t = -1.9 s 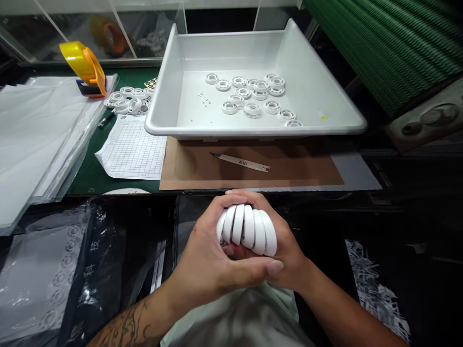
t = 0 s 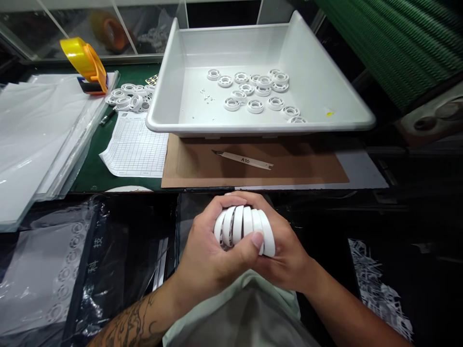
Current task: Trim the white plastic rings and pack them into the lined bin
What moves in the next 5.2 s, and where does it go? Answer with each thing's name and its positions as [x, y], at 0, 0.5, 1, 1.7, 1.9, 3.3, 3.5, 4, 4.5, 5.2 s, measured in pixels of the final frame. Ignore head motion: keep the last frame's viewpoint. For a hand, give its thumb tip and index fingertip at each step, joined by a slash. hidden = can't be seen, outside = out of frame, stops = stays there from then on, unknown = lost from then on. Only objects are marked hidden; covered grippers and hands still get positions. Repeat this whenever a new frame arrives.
stack of white plastic rings: [245, 227] [241, 231] [248, 233] [232, 235] [228, 235] [225, 235] [225, 235] [225, 235] [227, 236] [231, 235]
left hand: [266, 233]/[246, 209] [232, 197]/[239, 212] [274, 258]/[249, 213] [253, 242]/[235, 216] [253, 249]/[231, 219] [259, 251]/[229, 216] [261, 251]/[230, 215] [261, 255]/[232, 217] [264, 257]/[234, 217] [269, 264]/[235, 218]
right hand: [233, 250]/[228, 206] [219, 251]/[221, 202] [230, 254]/[230, 201] [247, 221]/[254, 250] [246, 214]/[255, 251] [251, 231]/[238, 237] [249, 231]/[238, 236] [248, 233]/[240, 238] [244, 231]/[243, 242] [260, 209]/[245, 239]

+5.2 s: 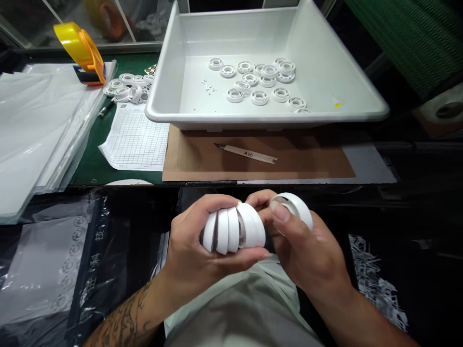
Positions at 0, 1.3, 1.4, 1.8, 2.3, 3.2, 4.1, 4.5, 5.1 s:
stack of white plastic rings: [234, 228] [219, 218] [222, 217] [222, 219] [227, 219] [108, 66] [238, 236] [265, 231] [265, 224]
left hand: [273, 257]/[239, 211] [240, 210]/[228, 205] [247, 218]/[229, 205] [256, 234]/[230, 209] [258, 246]/[229, 209] [122, 69]/[108, 63] [281, 287]/[241, 216] [270, 269]/[261, 206] [272, 269]/[269, 196]
right hand: [265, 201]/[248, 233] [242, 237]/[236, 237] [244, 239]/[237, 235] [249, 242]/[236, 242] [252, 238]/[236, 229] [243, 206]/[238, 202] [220, 272]/[217, 197] [252, 273]/[234, 189] [244, 258]/[234, 203]

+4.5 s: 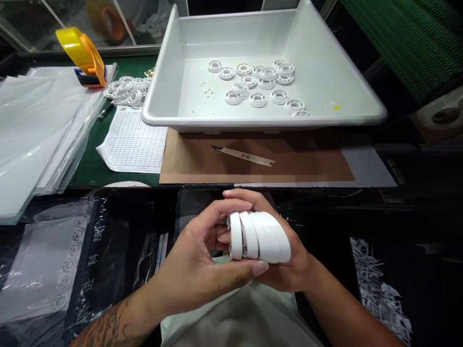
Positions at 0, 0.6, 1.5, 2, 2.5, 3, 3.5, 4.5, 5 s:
stack of white plastic rings: [258, 237] [257, 230] [245, 233] [252, 229] [246, 232] [240, 233] [227, 224] [201, 237] [186, 222]
left hand: [262, 276]/[253, 212] [263, 276]/[261, 203] [267, 268]/[249, 212] [259, 243]/[244, 210] [270, 262]/[243, 213] [264, 267]/[239, 209] [248, 244]/[233, 207] [232, 310]/[213, 206] [186, 251]/[196, 200]
right hand: [242, 280]/[228, 194] [234, 265]/[227, 209] [232, 265]/[224, 198] [237, 250]/[225, 237] [229, 254]/[215, 226] [220, 252]/[221, 196] [226, 249]/[219, 230] [220, 218]/[203, 250] [220, 206]/[214, 231]

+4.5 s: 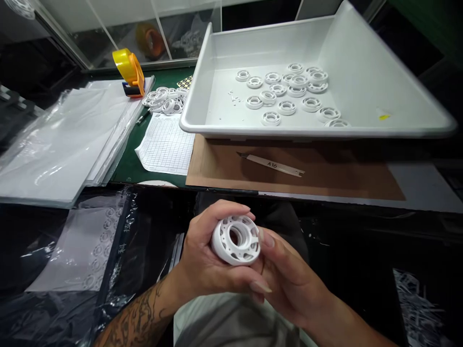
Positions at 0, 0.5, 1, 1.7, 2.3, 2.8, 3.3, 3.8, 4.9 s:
stack of white plastic rings: [236, 240] [221, 224] [206, 241] [221, 243] [221, 245] [221, 246] [223, 246] [219, 247] [226, 246]
slim craft knife: [272, 165] [272, 165] [266, 182] [246, 245] [244, 244] [240, 242] [254, 250] [257, 241] [248, 236]
left hand: [270, 318]/[249, 211] [226, 252]/[228, 203] [196, 261]/[226, 213] [221, 273]/[242, 221] [226, 280]/[239, 225] [230, 281]/[238, 224] [207, 264]/[242, 222] [258, 342]/[227, 220] [266, 313]/[232, 228]
right hand: [258, 224]/[235, 253] [253, 212]/[242, 236] unknown

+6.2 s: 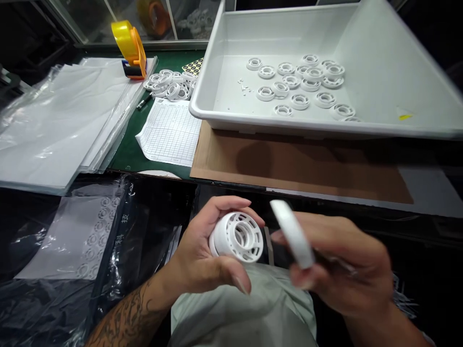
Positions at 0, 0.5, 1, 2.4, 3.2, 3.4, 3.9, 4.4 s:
stack of white plastic rings: [237, 238] [237, 246] [245, 242] [253, 242] [292, 229] [265, 241] [304, 217] [286, 229]
slim craft knife: [334, 260] [341, 260] [296, 279] [312, 272] [335, 262] [310, 272] [342, 250] [330, 266]
left hand: [249, 315]/[248, 207] [238, 305]/[248, 205] [249, 293]/[252, 200] [248, 304]/[254, 195] [219, 285]/[244, 181] [222, 289]/[246, 181] [210, 250]/[237, 177] [218, 266]/[239, 178]
right hand: [287, 271]/[267, 249] [294, 272]/[276, 247] [264, 278]/[261, 274] [260, 281]/[264, 273] [278, 271]/[284, 277] [250, 276]/[261, 277] [274, 258]/[289, 263] [253, 269]/[264, 274]

